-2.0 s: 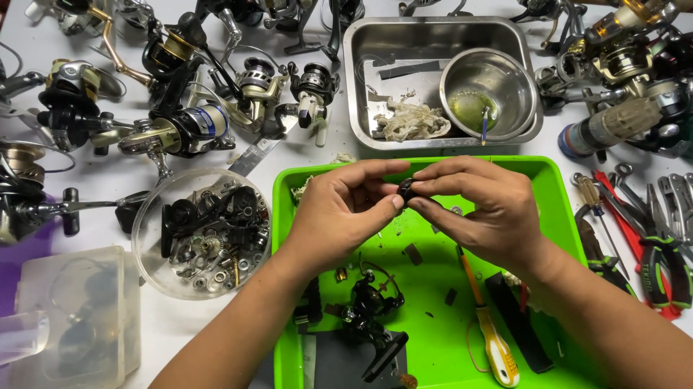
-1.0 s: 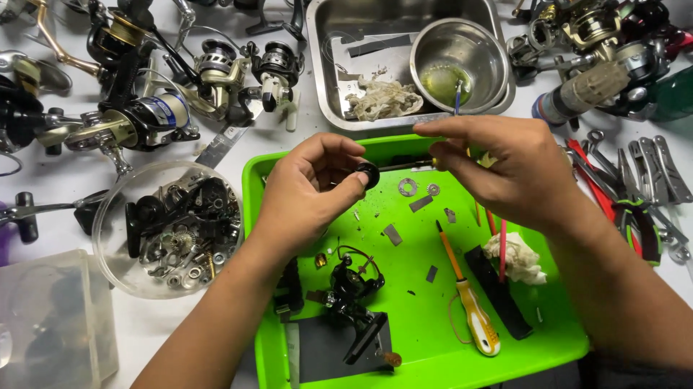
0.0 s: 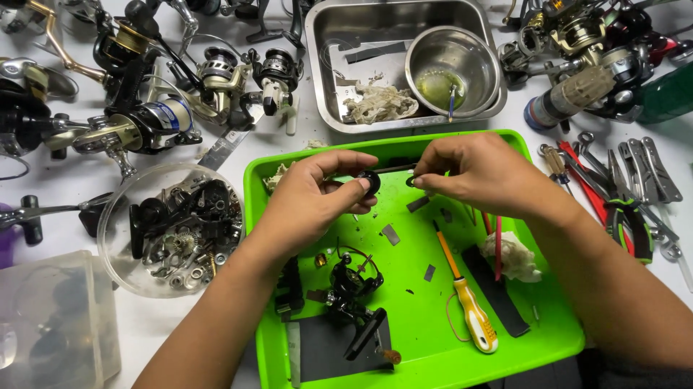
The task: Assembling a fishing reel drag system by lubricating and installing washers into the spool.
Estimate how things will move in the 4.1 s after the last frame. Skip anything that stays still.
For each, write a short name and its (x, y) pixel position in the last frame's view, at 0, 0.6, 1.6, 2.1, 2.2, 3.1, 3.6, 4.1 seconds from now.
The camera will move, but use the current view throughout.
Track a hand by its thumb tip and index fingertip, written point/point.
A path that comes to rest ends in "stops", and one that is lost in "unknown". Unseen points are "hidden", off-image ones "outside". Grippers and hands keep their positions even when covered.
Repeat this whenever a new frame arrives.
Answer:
small black round drag disc: (369, 183) (371, 183) (373, 180) (373, 178) (374, 178) (380, 189) (380, 197) (380, 197)
flat metal washer: (414, 182) (397, 162) (370, 177) (371, 175) (372, 175) (379, 187) (379, 195) (379, 195)
left hand: (366, 183)/(375, 162) (367, 182)/(376, 165) (368, 182)/(375, 157) (369, 182)/(376, 159) (369, 181)/(376, 159) (375, 188)/(386, 169) (374, 193)/(385, 168) (372, 196)/(383, 169)
right hand: (422, 182)/(415, 178) (413, 162)/(405, 148) (383, 187)/(378, 190) (383, 185)/(378, 189) (383, 186)/(379, 188) (394, 186)/(387, 177) (391, 192)/(386, 182) (391, 196)/(385, 183)

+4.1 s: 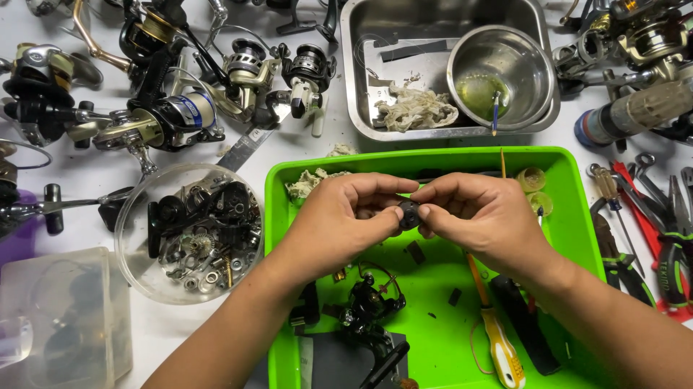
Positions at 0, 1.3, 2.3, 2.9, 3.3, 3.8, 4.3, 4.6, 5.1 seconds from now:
small black round drag disc: (408, 215) (373, 175) (374, 173) (370, 175) (370, 177) (366, 171) (366, 170) (369, 172) (375, 181)
black spinning reel body: (369, 313) (369, 313) (369, 313) (369, 313) (377, 266) (429, 286) (357, 362) (355, 376) (361, 369)
left hand: (401, 215)/(414, 185) (378, 177)/(375, 141) (373, 179)/(371, 138) (370, 181)/(370, 140) (370, 182)/(368, 143) (365, 178)/(363, 138) (366, 179)/(365, 137) (370, 181)/(369, 139) (378, 184)/(377, 142)
right hand: (420, 215)/(415, 200) (505, 131)/(505, 114) (597, 208)/(622, 163) outside/(386, 344) (408, 281)/(403, 271) (438, 296)/(431, 284) outside outside (414, 249)/(422, 250)

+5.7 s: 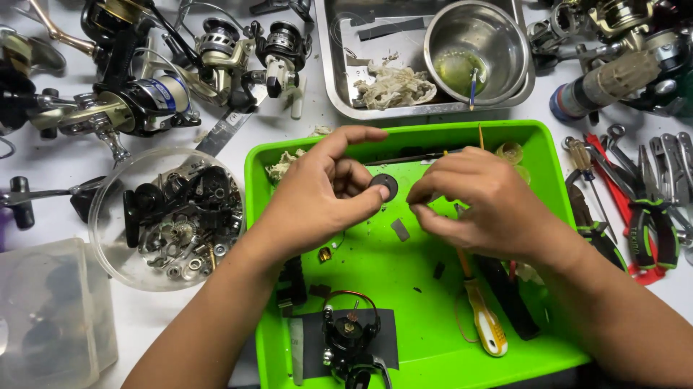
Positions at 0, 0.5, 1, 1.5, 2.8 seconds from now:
small black round drag disc: (383, 187) (393, 215) (391, 214) (394, 216) (405, 213)
left hand: (388, 191)/(387, 141) (399, 223)/(407, 175) (401, 225)/(408, 175) (402, 229)/(412, 178) (404, 219)/(406, 212)
right hand: (411, 203)/(414, 202) (405, 210)/(406, 211) (403, 214)/(405, 214) (405, 218)/(407, 211) (414, 204)/(409, 200)

